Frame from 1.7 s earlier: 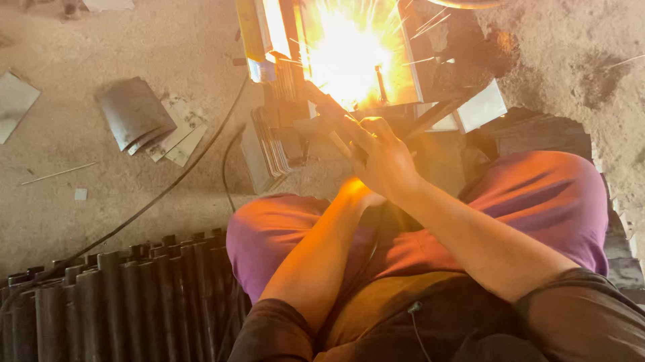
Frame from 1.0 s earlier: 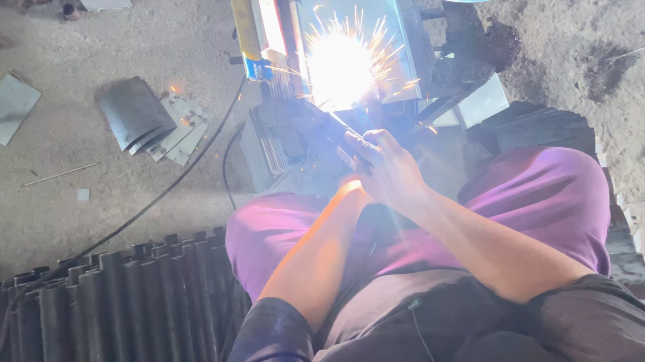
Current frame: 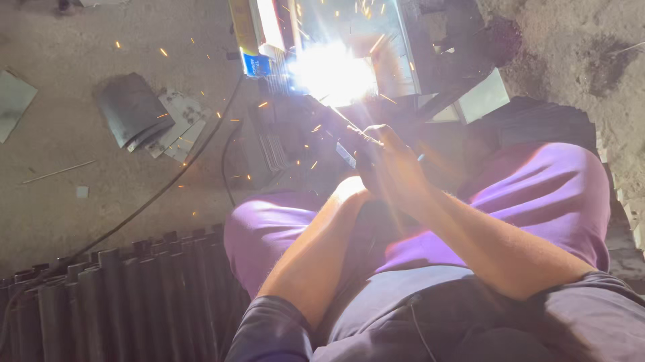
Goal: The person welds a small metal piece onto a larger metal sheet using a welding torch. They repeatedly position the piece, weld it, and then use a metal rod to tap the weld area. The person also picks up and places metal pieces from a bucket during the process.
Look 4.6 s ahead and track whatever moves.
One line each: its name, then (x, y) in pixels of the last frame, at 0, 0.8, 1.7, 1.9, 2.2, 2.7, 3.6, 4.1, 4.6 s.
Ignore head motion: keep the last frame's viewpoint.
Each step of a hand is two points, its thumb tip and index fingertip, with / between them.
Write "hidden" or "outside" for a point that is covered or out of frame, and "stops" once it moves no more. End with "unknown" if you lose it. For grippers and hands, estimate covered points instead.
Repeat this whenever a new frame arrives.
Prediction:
black welding electrode holder: (341, 129) (335, 124) (340, 125) (338, 124) (334, 122) (335, 130) (378, 112) (496, 64) (470, 70)
left hand: (390, 179)/(386, 160) (389, 178)/(386, 157) (395, 178)/(388, 156) (394, 178)/(388, 158) (391, 179)/(386, 162) (390, 181)/(385, 163) (391, 172)/(373, 147) (383, 154)/(364, 135) (359, 139)/(362, 141)
right hand: (362, 158)/(351, 140) (357, 154)/(351, 127) (364, 158)/(357, 142) (358, 151)/(353, 123) (357, 151)/(352, 124) (357, 157)/(352, 134) (383, 132)/(394, 98) (464, 91)/(497, 57) (450, 101)/(475, 72)

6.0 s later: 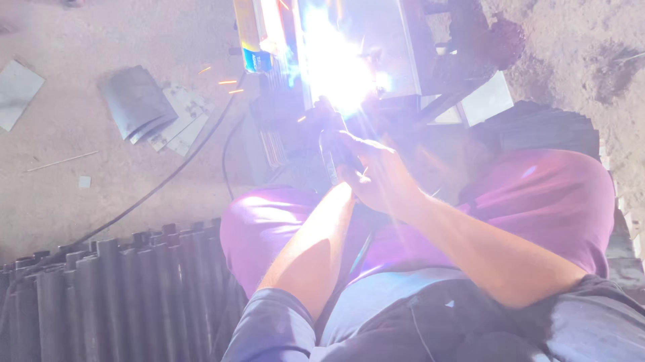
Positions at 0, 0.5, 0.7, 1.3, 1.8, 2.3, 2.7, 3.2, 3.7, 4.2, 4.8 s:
black welding electrode holder: (338, 143) (343, 145) (333, 138) (336, 137) (488, 65) (438, 101) (430, 103) (427, 103) (424, 104) (421, 102) (418, 102)
left hand: (379, 145)/(383, 142) (357, 139)/(364, 127) (345, 141)/(349, 124) (380, 148)/(375, 141) (380, 153)/(369, 148) (377, 155)/(366, 145) (374, 156)/(362, 145) (373, 157)/(363, 147) (370, 158)/(358, 146) (368, 158)/(357, 147) (364, 152)/(354, 141)
right hand: (343, 170)/(339, 132) (343, 165)/(335, 123) (341, 166)/(333, 125) (346, 163)/(341, 125) (501, 75)/(490, 46) (421, 134)/(448, 91) (417, 136)/(441, 89) (415, 135)/(441, 93) (414, 135)/(434, 93) stops

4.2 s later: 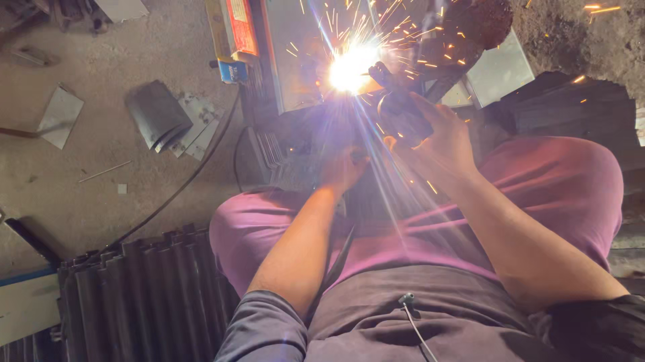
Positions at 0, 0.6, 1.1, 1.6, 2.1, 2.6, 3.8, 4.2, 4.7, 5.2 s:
black welding electrode holder: (401, 107) (399, 107) (508, 62) (495, 66) (465, 77) (443, 93) (435, 85) stops
metal sheet with welded tab: (328, 47) (328, 47) (328, 47) (349, 52) (358, 81) (381, 84) (409, 64) stops
left hand: (368, 161)/(357, 150) (364, 154)/(354, 143) (336, 133)/(356, 132) (338, 139)/(365, 139) (305, 160)/(327, 164) (292, 126)/(308, 146) (295, 151)/(304, 145) (297, 148)/(300, 139) stops
right hand: (391, 142)/(416, 93) (391, 143)/(415, 94) (523, 59)/(498, 62) (501, 83)/(484, 69) (460, 109)/(462, 83) (438, 124)/(459, 89) (431, 110)/(442, 80) stops

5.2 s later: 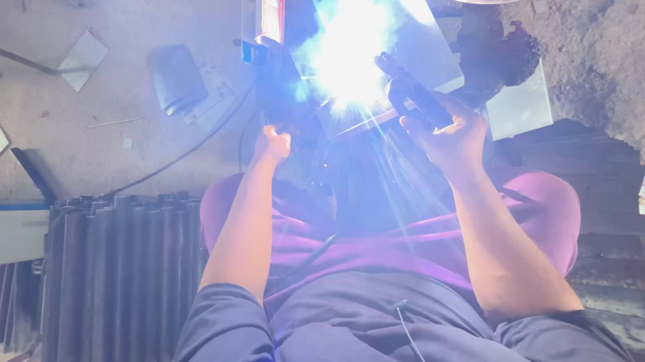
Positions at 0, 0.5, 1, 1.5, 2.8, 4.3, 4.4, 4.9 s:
black welding electrode holder: (413, 96) (411, 96) (409, 100) (414, 105) (572, 278) hidden hidden hidden
metal sheet with welded tab: (378, 66) (378, 66) (378, 66) (378, 66) (372, 83) (585, 137) outside (623, 116)
left hand: (286, 134)/(291, 128) (290, 129)/(293, 126) (288, 131)/(288, 124) (296, 132)/(294, 129) (295, 119)/(303, 126) (377, 49)/(395, 73) (359, 67)/(376, 84) (321, 110)/(330, 115)
right hand: (404, 120)/(422, 92) (405, 119)/(419, 89) (401, 128)/(417, 93) (409, 127)/(429, 94) (579, 253)/(562, 248) outside outside outside

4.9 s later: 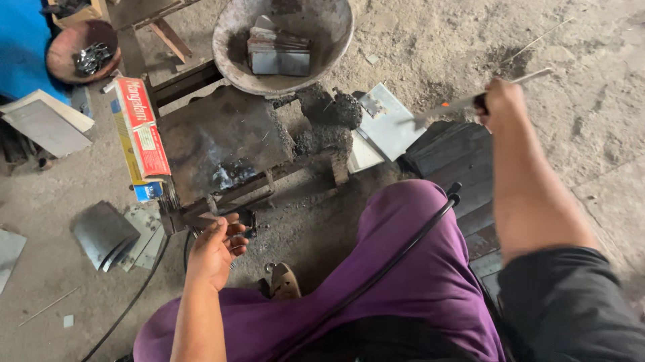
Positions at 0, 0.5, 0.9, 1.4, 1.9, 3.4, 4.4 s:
metal sheet with welded tab: (474, 101) (395, 137) stops
plain galvanized metal sheet: hidden hidden hidden (200, 285) (220, 267) (185, 279) (235, 158)
left hand: (221, 221)/(235, 218) (210, 222)/(221, 218) (165, 238)/(177, 229) (185, 310)/(193, 308) (242, 275)/(237, 278) (186, 299)/(187, 299) (231, 212)/(238, 196)
right hand: (492, 85)/(485, 93) (436, 131)/(425, 139) (421, 140)/(406, 137) (339, 225)/(340, 215) (321, 230)/(321, 216) (340, 231)/(337, 213) (403, 195)/(391, 175)

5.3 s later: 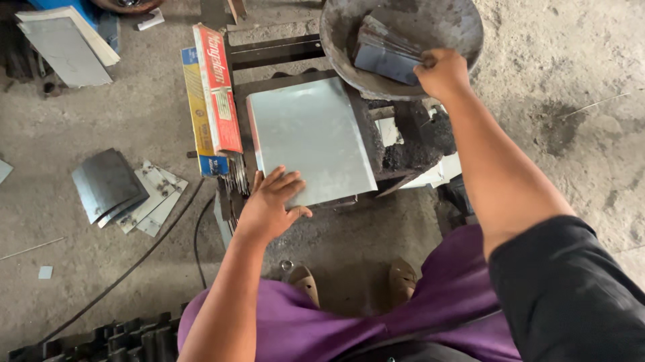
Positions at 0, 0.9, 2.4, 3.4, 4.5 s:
black welding electrode holder: hidden hidden hidden (595, 157) (412, 216)
plain galvanized metal sheet: (310, 143) (313, 143) (318, 164) stops
small dark metal strip: (403, 58) (417, 92) (328, 206) stops
left hand: (309, 214)/(302, 183) (326, 204)/(322, 194) (326, 229)/(321, 216) (327, 225)/(321, 210) (327, 225)/(320, 218)
right hand: (416, 68)/(423, 57) (462, 55)/(456, 60) (580, 279)/(565, 295) (623, 179)/(588, 173) (395, 259)/(426, 211)

